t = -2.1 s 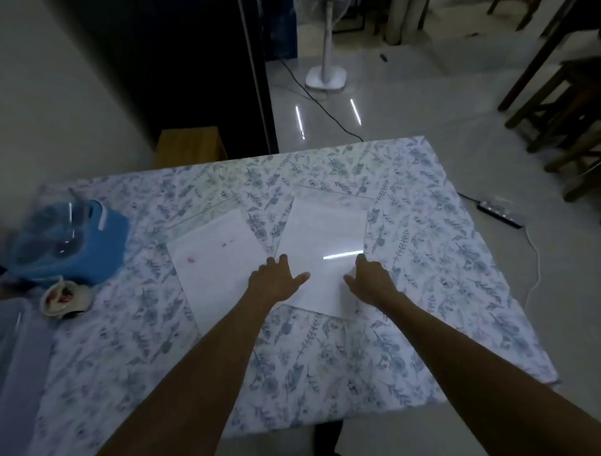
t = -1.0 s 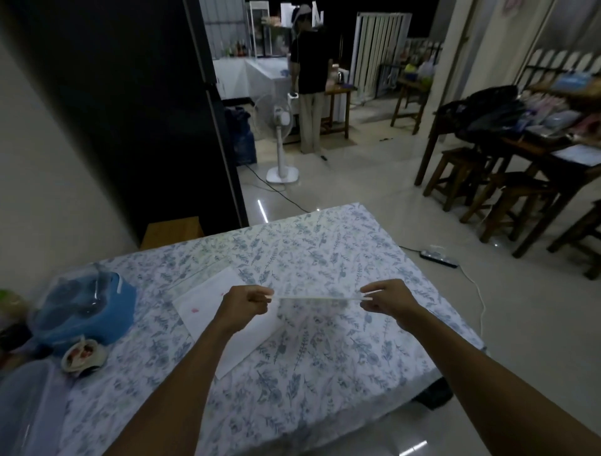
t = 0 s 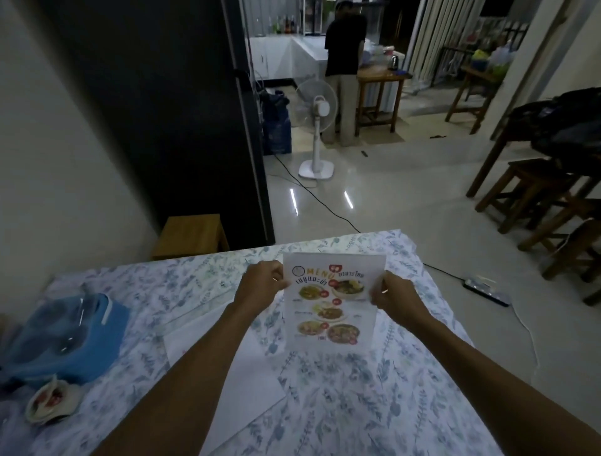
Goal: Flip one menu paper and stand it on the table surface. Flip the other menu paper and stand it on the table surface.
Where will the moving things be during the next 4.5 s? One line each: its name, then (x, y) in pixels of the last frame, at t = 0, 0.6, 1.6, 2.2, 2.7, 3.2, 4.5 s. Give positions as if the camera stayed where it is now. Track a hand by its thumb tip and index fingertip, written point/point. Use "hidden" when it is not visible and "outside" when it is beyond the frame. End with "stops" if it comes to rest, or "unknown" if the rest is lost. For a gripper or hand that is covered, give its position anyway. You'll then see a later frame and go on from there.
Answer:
Chinese food menu in clear stand: (235, 371) (235, 371) (205, 367) (168, 401) (174, 349) (184, 324) (182, 322)
left hand: (289, 282)/(284, 280) (245, 334)/(229, 314) (147, 403)/(152, 399) (108, 428)/(104, 418) (117, 350)/(110, 352) (135, 329)/(127, 325) (288, 346)/(271, 323)
right hand: (376, 291)/(376, 289) (319, 348)/(334, 338) (266, 370)/(252, 366) (230, 390)/(227, 383) (219, 325)/(228, 315) (221, 312)/(231, 305) (347, 342)/(379, 327)

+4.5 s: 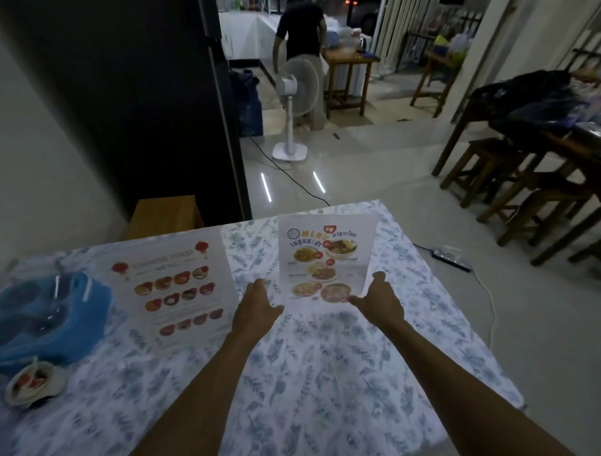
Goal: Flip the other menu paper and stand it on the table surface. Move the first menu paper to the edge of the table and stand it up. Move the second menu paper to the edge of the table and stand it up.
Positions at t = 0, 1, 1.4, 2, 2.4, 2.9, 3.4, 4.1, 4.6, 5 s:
Thai food menu in clear stand: (324, 262) (361, 168) (357, 177) (358, 177) (358, 177) (358, 177) (358, 177) (358, 177) (358, 177) hidden
Chinese food menu in clear stand: (174, 292) (174, 292) (174, 292) (174, 292) (174, 292) (174, 292) (174, 292) (178, 286) (137, 217) (64, 200)
left hand: (286, 305)/(266, 286) (344, 194)/(331, 190) (339, 204)/(331, 199) (340, 205)/(319, 190) (336, 196)/(313, 182) (279, 262)/(254, 240) (164, 322)/(151, 315) (143, 304)/(128, 301) (100, 231)/(88, 231) (25, 212)/(16, 207)
right hand: (342, 296)/(370, 281) (377, 188)/(386, 179) (381, 201)/(381, 194) (385, 210)/(388, 206) (368, 204)/(374, 201) (294, 249)/(302, 244) (233, 295)/(246, 276) (230, 291)/(230, 290) (188, 234)/(190, 235) (111, 219)/(116, 219)

